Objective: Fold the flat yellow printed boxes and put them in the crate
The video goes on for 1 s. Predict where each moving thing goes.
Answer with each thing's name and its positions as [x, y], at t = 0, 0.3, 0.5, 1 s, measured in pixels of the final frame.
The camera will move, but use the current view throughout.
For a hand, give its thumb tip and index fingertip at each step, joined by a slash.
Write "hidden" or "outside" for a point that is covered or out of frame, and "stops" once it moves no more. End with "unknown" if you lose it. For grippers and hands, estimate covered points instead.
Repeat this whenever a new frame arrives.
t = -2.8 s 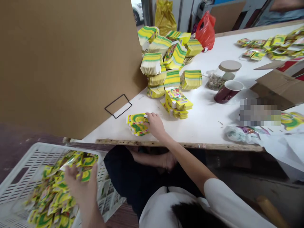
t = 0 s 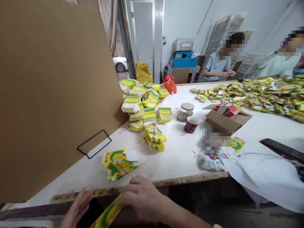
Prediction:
yellow and green printed box: [108, 214] [119, 204] [124, 202] [129, 205]
right hand: [123, 205]/[117, 206] [123, 203]/[133, 165] [122, 201]/[121, 179] [122, 210]/[119, 183]

